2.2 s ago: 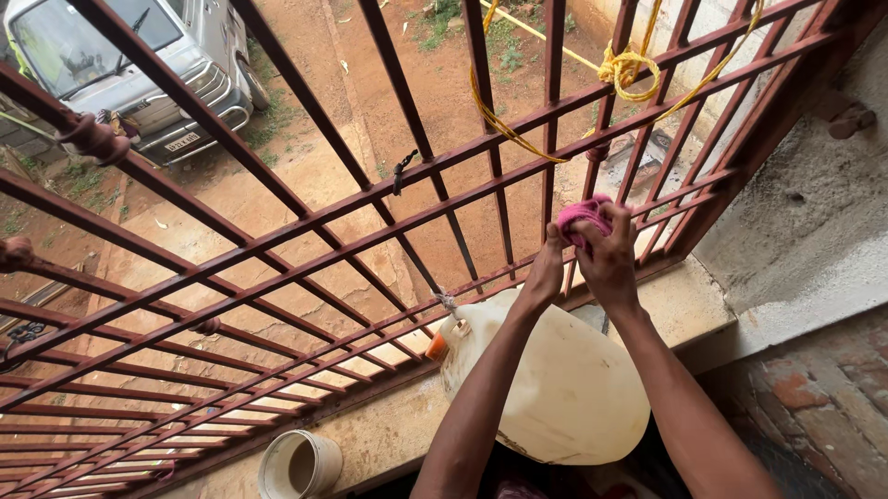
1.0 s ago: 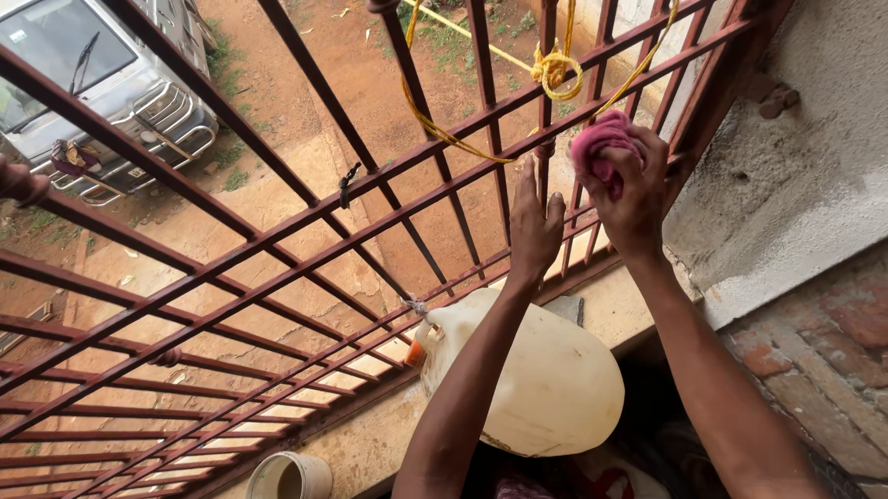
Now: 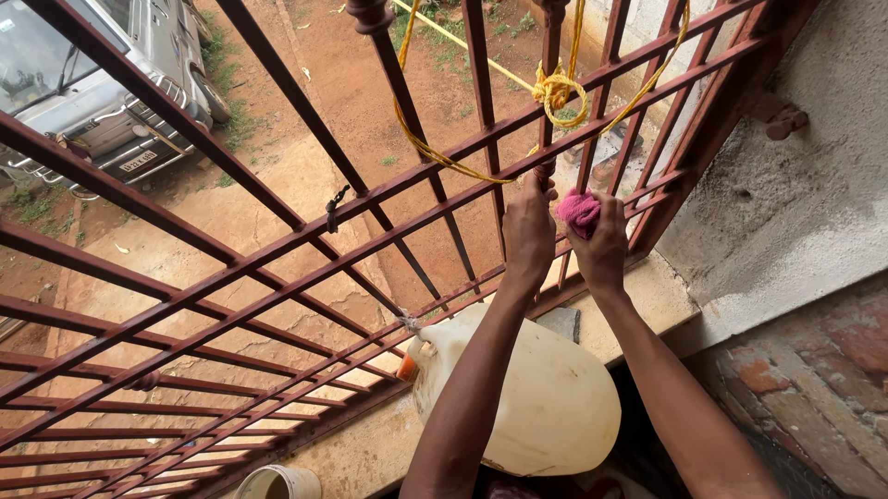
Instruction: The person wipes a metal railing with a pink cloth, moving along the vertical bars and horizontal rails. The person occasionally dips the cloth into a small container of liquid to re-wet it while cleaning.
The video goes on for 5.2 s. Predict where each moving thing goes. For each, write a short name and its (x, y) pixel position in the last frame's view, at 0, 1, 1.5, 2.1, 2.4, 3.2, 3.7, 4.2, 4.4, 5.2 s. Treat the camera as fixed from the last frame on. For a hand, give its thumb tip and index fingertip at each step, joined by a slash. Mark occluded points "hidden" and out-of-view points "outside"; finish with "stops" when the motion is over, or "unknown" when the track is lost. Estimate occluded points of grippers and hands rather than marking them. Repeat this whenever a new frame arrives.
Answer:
pink cloth: (579, 211) (587, 219) (634, 136) (628, 201) (689, 113) (721, 131) (667, 177) (690, 133) (662, 217) (592, 242)
left hand: (538, 197)/(546, 173) (536, 200)/(543, 176) (536, 197)/(535, 188) (536, 207)/(528, 195) (534, 211)/(525, 197) (531, 209)/(523, 202) (531, 210)/(523, 189) stops
right hand: (565, 218)/(593, 189) (567, 221)/(602, 192) (609, 139)/(652, 108) (605, 206)/(641, 179) (650, 119)/(702, 90) (697, 122)/(773, 111) (656, 176)/(682, 158) (667, 141)/(698, 124) (652, 224)/(675, 198) (581, 249)/(605, 223)

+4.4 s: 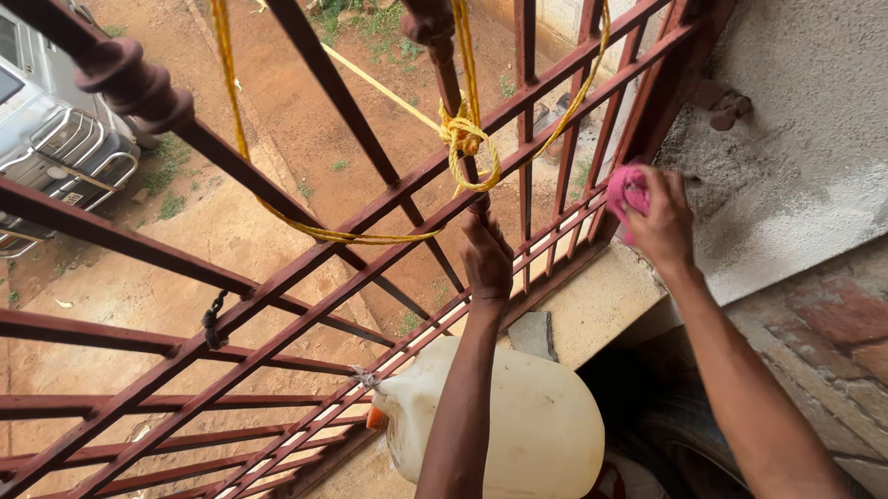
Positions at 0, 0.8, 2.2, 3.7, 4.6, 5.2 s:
pink cloth: (627, 194) (559, 234) (568, 234) hidden hidden (577, 242)
left hand: (491, 217)/(478, 204) (491, 217)/(478, 197) (506, 254)/(488, 220) (524, 289)/(522, 287) (501, 291)/(494, 271) (506, 317)/(499, 306)
right hand: (618, 202)/(638, 172) (549, 243)/(569, 212) (563, 256)/(552, 247) (444, 323)/(433, 301) (486, 321)/(479, 299) (569, 255)/(570, 234)

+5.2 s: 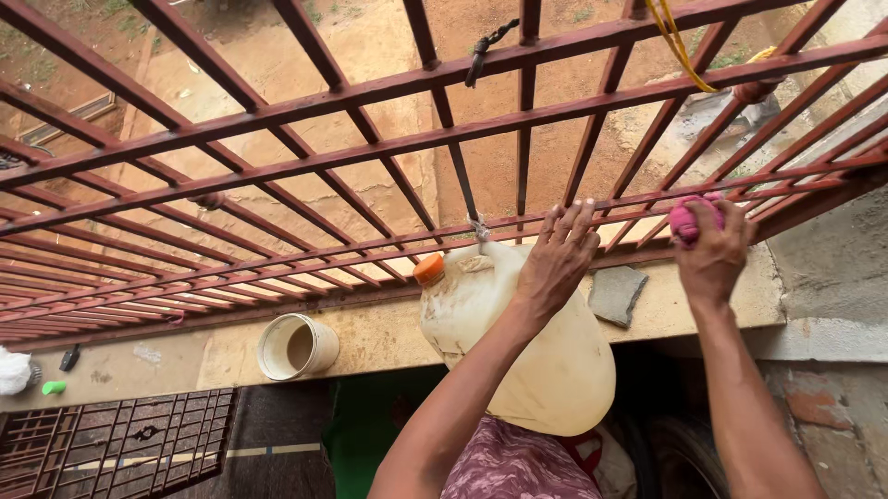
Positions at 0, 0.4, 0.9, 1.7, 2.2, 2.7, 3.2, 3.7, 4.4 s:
pink cloth: (692, 219) (590, 238) (589, 224) (552, 234) (566, 216) (583, 211) (527, 227) (445, 241) (417, 255)
left hand: (583, 248)/(583, 235) (553, 252)/(558, 215) (535, 254)/(513, 213) (531, 255)/(509, 212) (527, 250)/(505, 207) (475, 246)/(478, 210) (438, 244)/(438, 214) (361, 270)/(351, 237) (302, 277)/(302, 248)
right hand: (674, 230)/(690, 207) (582, 255)/(591, 226) (577, 234)/(580, 203) (554, 243)/(536, 220) (561, 240)/(562, 213) (579, 218)/(564, 199) (517, 234)/(549, 205) (427, 255)/(438, 219) (403, 269)/(402, 241)

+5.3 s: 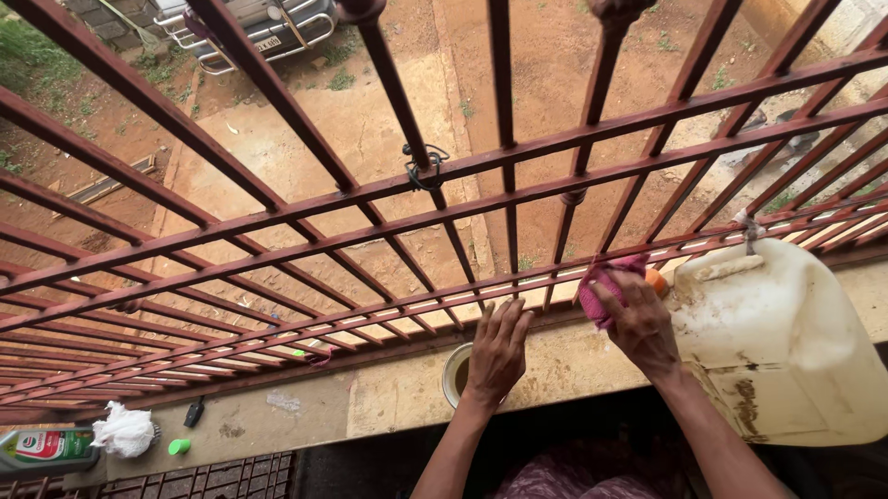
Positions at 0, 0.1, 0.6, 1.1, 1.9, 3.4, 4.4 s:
pink cloth: (608, 288) (612, 285) (535, 305) (496, 312) (487, 318) (465, 297) (442, 268)
left hand: (511, 330)/(523, 309) (489, 336)/(492, 310) (460, 336)/(463, 297) (462, 335)/(461, 300) (435, 347)/(440, 319) (378, 327)/(375, 301) (385, 319)/(383, 308)
right hand: (601, 307)/(600, 276) (595, 307)/(599, 273) (520, 314)/(520, 293) (493, 328)/(475, 312) (478, 336)/(464, 316) (457, 311)/(445, 299) (435, 263)/(428, 251)

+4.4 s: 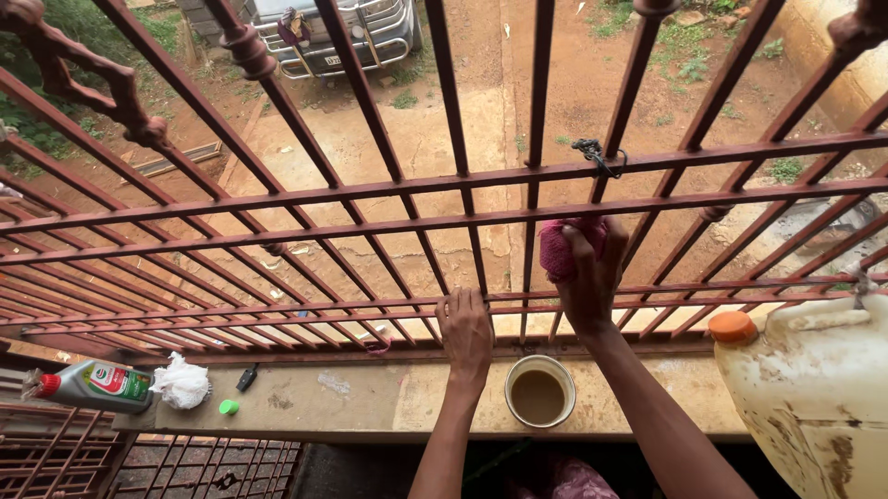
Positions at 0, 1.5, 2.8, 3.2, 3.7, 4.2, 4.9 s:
pink cloth: (568, 247) (575, 271) outside (650, 10) (643, 108) outside (709, 34)
left hand: (477, 299)/(476, 288) (486, 295)/(489, 294) (562, 14)/(583, 25) (554, 23)/(576, 32) (546, 19)/(569, 26) stops
right hand: (553, 245)/(566, 225) (567, 269)/(577, 257) outside (620, 24)/outside (614, 124)/(683, 57) outside (656, 81)/(735, 7)

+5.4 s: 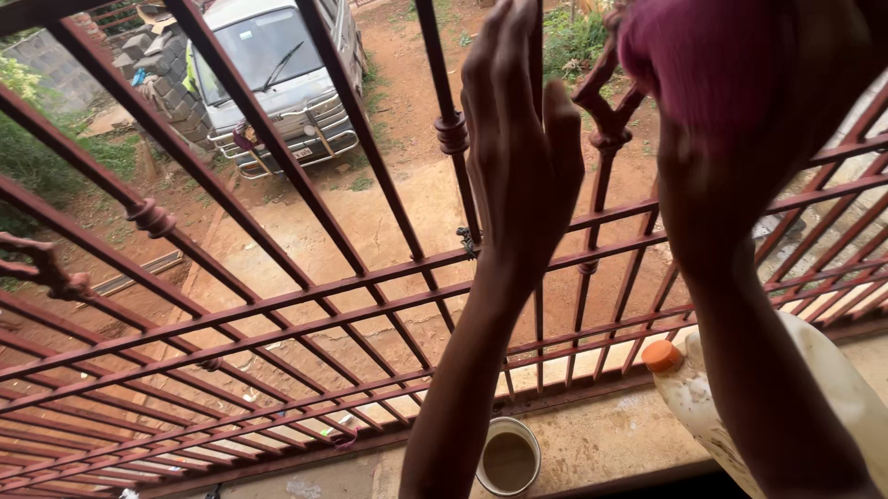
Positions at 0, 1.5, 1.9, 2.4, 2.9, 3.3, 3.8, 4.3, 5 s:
pink cloth: (701, 62) (606, 89) (577, 209) (676, 50) (653, 38) (672, 51) (649, 162) (748, 53) (745, 122)
left hand: (541, 85)/(509, 27) (495, 62)/(536, 47) (539, 41)/(534, 58) (537, 47)/(528, 67) (536, 50)/(526, 68) (539, 47)/(529, 65) (534, 67)/(508, 49) outside outside
right hand: (598, 113)/(657, 39) (580, 113)/(595, 63) (569, 244)/(569, 200) outside outside (694, 17)/outside (668, 164)/(701, 113) outside (736, 118)/(792, 77)

